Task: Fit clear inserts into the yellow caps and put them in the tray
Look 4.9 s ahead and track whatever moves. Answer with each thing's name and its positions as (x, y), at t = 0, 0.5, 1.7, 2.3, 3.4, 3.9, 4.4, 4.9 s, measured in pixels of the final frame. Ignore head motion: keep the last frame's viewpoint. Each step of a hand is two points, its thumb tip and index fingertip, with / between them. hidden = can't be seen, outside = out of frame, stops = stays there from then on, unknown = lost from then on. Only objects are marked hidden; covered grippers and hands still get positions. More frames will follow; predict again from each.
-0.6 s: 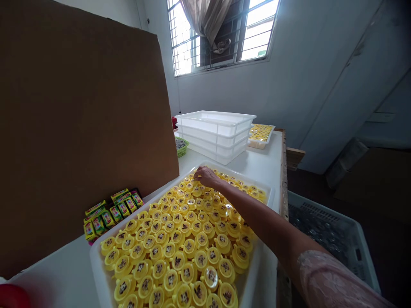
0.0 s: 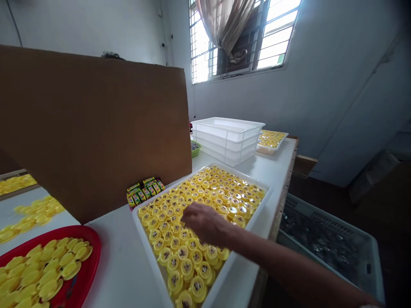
handful of yellow caps: hidden hidden (48, 280) (48, 281) hidden outside outside outside

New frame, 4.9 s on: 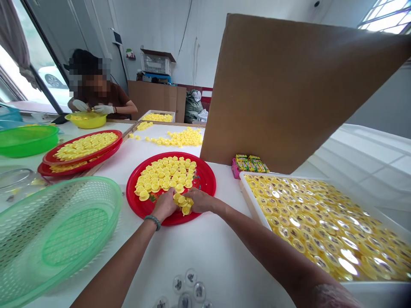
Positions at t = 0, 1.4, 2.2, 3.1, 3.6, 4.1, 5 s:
handful of yellow caps: (184, 203) (182, 203) (187, 194) (221, 228) (226, 227) stops
clear round picture insert: hidden hidden hidden hidden (202, 294) (200, 292) (208, 252)
left hand: (179, 208)/(176, 196) (178, 203)/(180, 198) (189, 193)/(186, 190) (217, 238)/(217, 220) (198, 256)/(199, 240) (198, 261)/(202, 240) (208, 253)/(206, 249)
right hand: (192, 209)/(183, 198) (185, 214)/(182, 199) (195, 203)/(192, 192) (235, 243)/(231, 217) outside/(195, 299) (201, 289)/(206, 291) (210, 254)/(209, 256)

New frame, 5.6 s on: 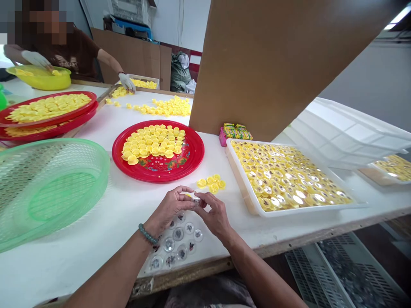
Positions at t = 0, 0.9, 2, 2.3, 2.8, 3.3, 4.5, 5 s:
yellow cap: (187, 198) hidden (187, 200) (189, 202) (191, 201) (191, 201) (196, 206) (217, 210)
clear round picture insert: (195, 198) (194, 198) (195, 198) (190, 200) (190, 200) (191, 200) (196, 204) (217, 209)
left hand: (197, 203)/(193, 191) (195, 197)/(190, 189) (189, 204)/(194, 196) (185, 204)/(194, 190) (186, 199)/(194, 190) (187, 200)/(194, 192) (196, 200)/(195, 194) (191, 196)/(191, 194)
right hand: (193, 208)/(193, 196) (194, 204)/(196, 199) (199, 203)/(195, 194) (199, 206)/(191, 198) (191, 205)/(188, 198) (194, 205)/(189, 198) (200, 207)/(196, 208) (218, 194)/(214, 194)

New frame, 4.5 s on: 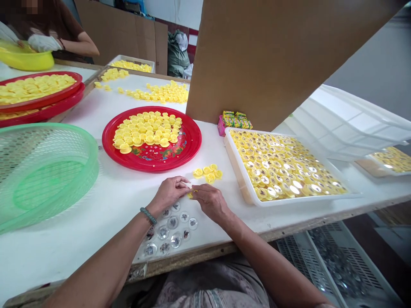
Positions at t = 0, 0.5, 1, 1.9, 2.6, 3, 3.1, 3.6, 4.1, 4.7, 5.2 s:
yellow cap: (191, 195) (211, 202) stops
clear round picture insert: (191, 193) (212, 198) (228, 202) stops
clear round picture insert: hidden hidden (175, 207) (194, 191) (194, 190) (197, 193) (198, 192) (198, 194) (199, 194) (199, 185) (199, 188)
left hand: (192, 190)/(190, 184) (186, 186)/(186, 183) (176, 181)/(181, 177) (194, 190)/(196, 191) (196, 192)/(195, 187) (198, 192)/(195, 191) (198, 192)/(197, 191) (198, 192)/(198, 191) (202, 194)/(203, 192) (193, 189)/(197, 184) (195, 196)/(199, 184)
right hand: (196, 196)/(191, 198) (215, 183)/(210, 184) (178, 210)/(174, 210) (195, 193)/(189, 182) (195, 203)/(195, 188) (199, 193)/(201, 189) (201, 192)/(203, 187) (201, 196)/(199, 185) (200, 198)/(198, 186) (203, 186)/(197, 182) (203, 194)/(198, 189)

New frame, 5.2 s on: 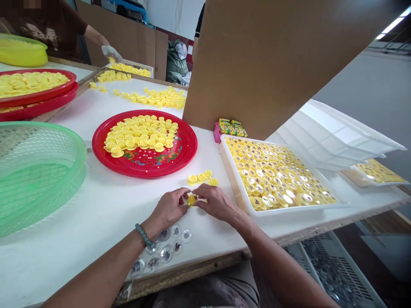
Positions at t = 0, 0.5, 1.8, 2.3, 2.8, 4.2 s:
yellow cap: (191, 199) (189, 203) hidden (215, 212) stops
clear round picture insert: (193, 197) (189, 200) hidden (215, 210) stops
yellow cap: (213, 182) (213, 182) (190, 194) (191, 196) stops
clear round picture insert: hidden hidden (161, 235) (161, 235) (181, 216) (200, 202)
left hand: (188, 205)/(193, 192) (188, 199)/(191, 190) (180, 195)/(182, 186) (182, 198)/(187, 190) (184, 193)/(187, 195) (193, 197)/(191, 188)
right hand: (197, 203)/(191, 197) (194, 205)/(193, 205) (188, 212)/(182, 202) (167, 245)/(162, 236) (186, 216)/(181, 216) (202, 207)/(201, 197)

